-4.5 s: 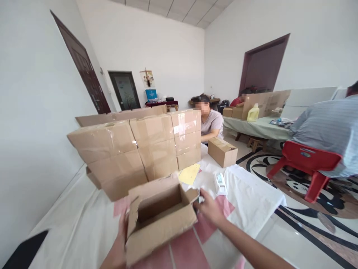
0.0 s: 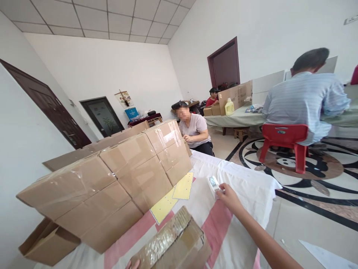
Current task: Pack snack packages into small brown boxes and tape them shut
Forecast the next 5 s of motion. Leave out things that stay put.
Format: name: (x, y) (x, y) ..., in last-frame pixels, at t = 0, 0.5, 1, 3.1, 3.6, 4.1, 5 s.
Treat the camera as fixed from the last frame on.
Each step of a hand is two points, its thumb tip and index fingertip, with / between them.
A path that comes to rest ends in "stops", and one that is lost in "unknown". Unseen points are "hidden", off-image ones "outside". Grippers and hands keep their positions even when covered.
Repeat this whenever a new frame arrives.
small brown cardboard box with torn flap: hidden hidden (163, 266) hidden (158, 238) stops
right hand: (218, 189)/(218, 188) (221, 191)/(220, 190) (222, 194)/(221, 193) (213, 184)/(215, 184) (212, 185)/(215, 184) (214, 187)/(216, 186) (217, 194)/(218, 192)

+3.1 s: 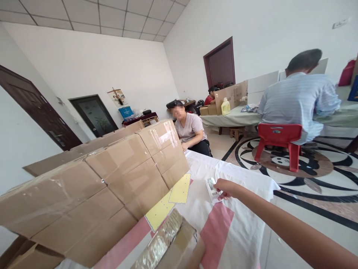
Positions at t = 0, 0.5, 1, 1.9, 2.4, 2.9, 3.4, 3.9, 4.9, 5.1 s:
right hand: (212, 188)/(214, 189) (211, 190)/(214, 189) (213, 192)/(215, 191) (216, 200)/(217, 198) (216, 189)/(221, 200) (213, 194)/(216, 198) (214, 197)/(219, 205) (218, 199)/(224, 210) (201, 247)/(198, 241) (176, 219)/(169, 205)

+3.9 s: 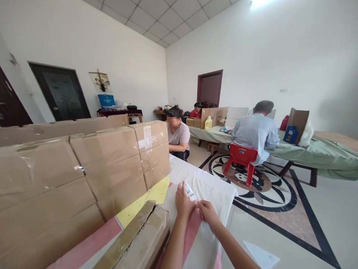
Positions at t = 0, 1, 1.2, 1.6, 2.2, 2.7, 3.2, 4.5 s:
small brown cardboard box with torn flap: (140, 241) (140, 241) (140, 241) (132, 251) (134, 242) (131, 243) (136, 240) (218, 181)
left hand: (194, 200)/(184, 181) (149, 262)/(153, 263) (126, 240)/(121, 254) (138, 232)/(134, 240) outside outside (105, 258)/(105, 256) outside/(122, 265)
right hand: (194, 198)/(197, 208) (179, 234)/(176, 231) (160, 211)/(153, 199) (154, 215)/(148, 220) (154, 214)/(149, 218) (154, 214)/(150, 220) (156, 224)/(151, 199) (221, 185)/(229, 176)

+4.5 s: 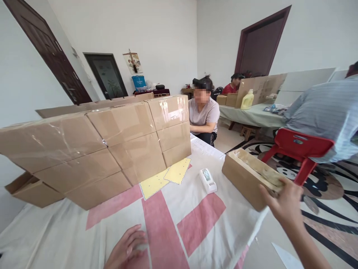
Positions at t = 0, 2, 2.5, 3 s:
small brown cardboard box with torn flap: (252, 178) (199, 146) (199, 146) hidden
small brown cardboard box: (35, 191) hidden outside outside
purple snack package: hidden (58, 251) (119, 251) (163, 176)
right hand: (258, 185)/(274, 175) (75, 254)/outside outside/(119, 223) (172, 200)/(161, 172)

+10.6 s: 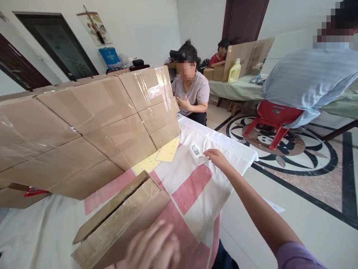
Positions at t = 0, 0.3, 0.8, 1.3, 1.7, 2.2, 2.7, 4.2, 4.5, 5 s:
small brown cardboard box: (122, 223) (122, 223) (122, 223) (122, 223) (122, 223) (122, 223) (122, 223) (136, 205) (137, 206) (134, 211)
left hand: (168, 237)/(174, 233) (193, 155)/(191, 149) (201, 154)/(194, 143) (206, 161)/(195, 142) (202, 160)/(196, 142) (200, 154)/(197, 144) (202, 159)/(197, 144) (59, 251)/outside (86, 239)/(81, 253) (88, 233)/(88, 227)
right hand: (206, 153)/(203, 156) (202, 153)/(202, 155) (198, 154)/(203, 153) (203, 159)/(207, 161) (202, 160)/(205, 165) (205, 165)/(207, 169) (205, 166)/(208, 172) (122, 211)/(108, 205) (124, 210)/(111, 204) (133, 202)/(128, 173)

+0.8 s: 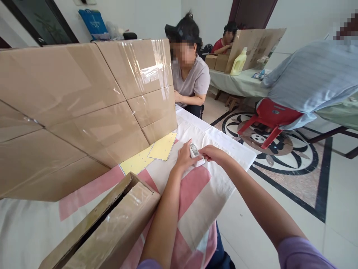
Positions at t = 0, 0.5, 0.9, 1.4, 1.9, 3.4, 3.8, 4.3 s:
small brown cardboard box: (106, 228) (106, 228) (106, 228) (106, 228) (106, 228) (124, 209) (125, 209) (121, 215)
left hand: (201, 155)/(193, 140) (205, 162)/(194, 140) (201, 162)/(195, 140) (200, 154)/(196, 142) (201, 160)/(196, 142) outside outside (55, 263)/(58, 248)
right hand: (197, 154)/(203, 154) (202, 161)/(207, 164) (201, 161)/(205, 168) (204, 167)/(206, 172) (205, 169)/(207, 175) (104, 230)/(84, 223) (106, 229)/(88, 221) (118, 216)/(112, 181)

